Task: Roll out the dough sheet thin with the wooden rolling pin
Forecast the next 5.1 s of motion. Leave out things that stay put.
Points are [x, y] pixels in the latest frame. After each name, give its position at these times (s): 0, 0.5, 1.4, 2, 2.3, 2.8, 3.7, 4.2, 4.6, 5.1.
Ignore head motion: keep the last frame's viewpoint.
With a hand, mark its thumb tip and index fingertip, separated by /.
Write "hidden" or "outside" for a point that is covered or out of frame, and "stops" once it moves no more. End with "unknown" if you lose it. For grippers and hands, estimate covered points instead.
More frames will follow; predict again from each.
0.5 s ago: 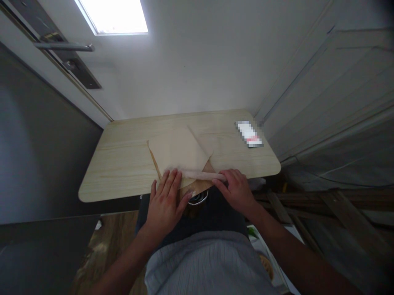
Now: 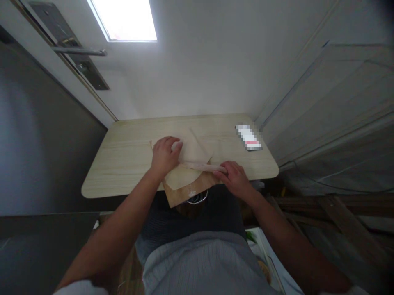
wooden rolling pin: [201, 166] [198, 168] [198, 180] [199, 190] [201, 194] [230, 136] [233, 129] [242, 142] [243, 142] [240, 147]
left hand: [181, 144]/[180, 142] [185, 152]/[184, 142] [184, 176]/[184, 164] [185, 195]/[181, 176] [183, 196]/[182, 179] [170, 154]/[168, 149] [212, 159]/[209, 152] [213, 157]/[212, 154] [215, 156]/[214, 157] [209, 153]/[206, 152]
right hand: [214, 173]/[220, 172] [218, 172]/[220, 174] [216, 184]/[222, 184] [215, 194]/[223, 193] [213, 204]/[222, 202] [218, 166]/[220, 169] [220, 153]/[220, 157] [231, 158]/[235, 159] [234, 158]/[238, 156] [210, 151]/[208, 151]

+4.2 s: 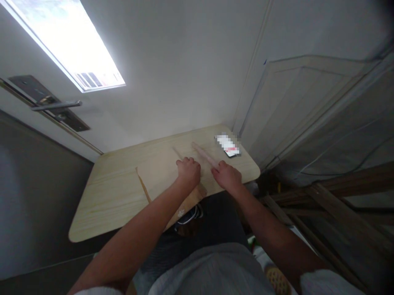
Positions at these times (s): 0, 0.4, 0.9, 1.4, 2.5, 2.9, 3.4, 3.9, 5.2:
wooden rolling pin: [208, 158] [208, 158] [204, 165] [204, 165] [204, 165] [204, 165] [204, 165] [204, 165] [193, 160]
pale dough sheet: [166, 175] [166, 174] [164, 174] [153, 171] [130, 165] [167, 179] [165, 175] stops
left hand: [196, 172]/[195, 169] [198, 171]/[198, 171] [191, 169]/[189, 169] [168, 183]/[167, 183] [84, 138]/[92, 138] [140, 161]/[143, 164] [138, 161]/[140, 162] [147, 164]/[143, 156] [173, 186]/[173, 177]
right hand: [213, 170]/[219, 169] [216, 168]/[220, 165] [193, 167]/[191, 167] [171, 154]/[169, 153] [155, 109]/[163, 118] [172, 143]/[176, 148] [164, 145]/[167, 148] [162, 146]/[166, 146] [212, 165]/[215, 162]

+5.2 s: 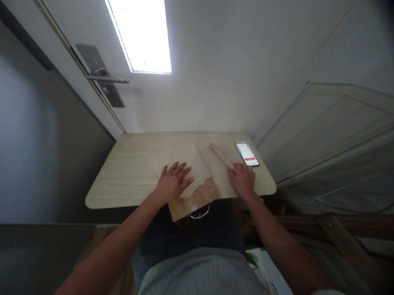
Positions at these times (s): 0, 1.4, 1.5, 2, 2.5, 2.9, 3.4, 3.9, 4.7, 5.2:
wooden rolling pin: [224, 159] [215, 168] [214, 169] [211, 174] [205, 182] [193, 160] [194, 159] [197, 167] [196, 182] [196, 188]
left hand: [191, 179]/[190, 170] [199, 155]/[198, 148] [197, 157]/[196, 150] [191, 168]/[191, 159] [187, 189]/[187, 176] [182, 137]/[180, 137] [180, 148]/[178, 142] [181, 161]/[178, 152] [180, 187]/[178, 174] [183, 204]/[178, 184]
right hand: [230, 169]/[233, 167] [218, 178]/[220, 182] [218, 178]/[220, 182] [216, 185]/[220, 184] [216, 193]/[219, 189] [202, 165]/[205, 162] [203, 162]/[207, 155] [204, 170]/[206, 162] [206, 181]/[206, 172] [208, 189]/[207, 178]

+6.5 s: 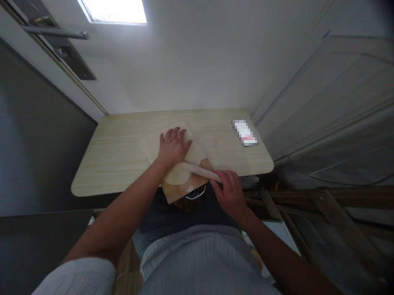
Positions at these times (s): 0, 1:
wooden rolling pin: [198, 170] [194, 188]
left hand: [191, 142]/[187, 131] [178, 170]/[180, 157]
right hand: [214, 182]/[214, 174] [210, 200]/[208, 194]

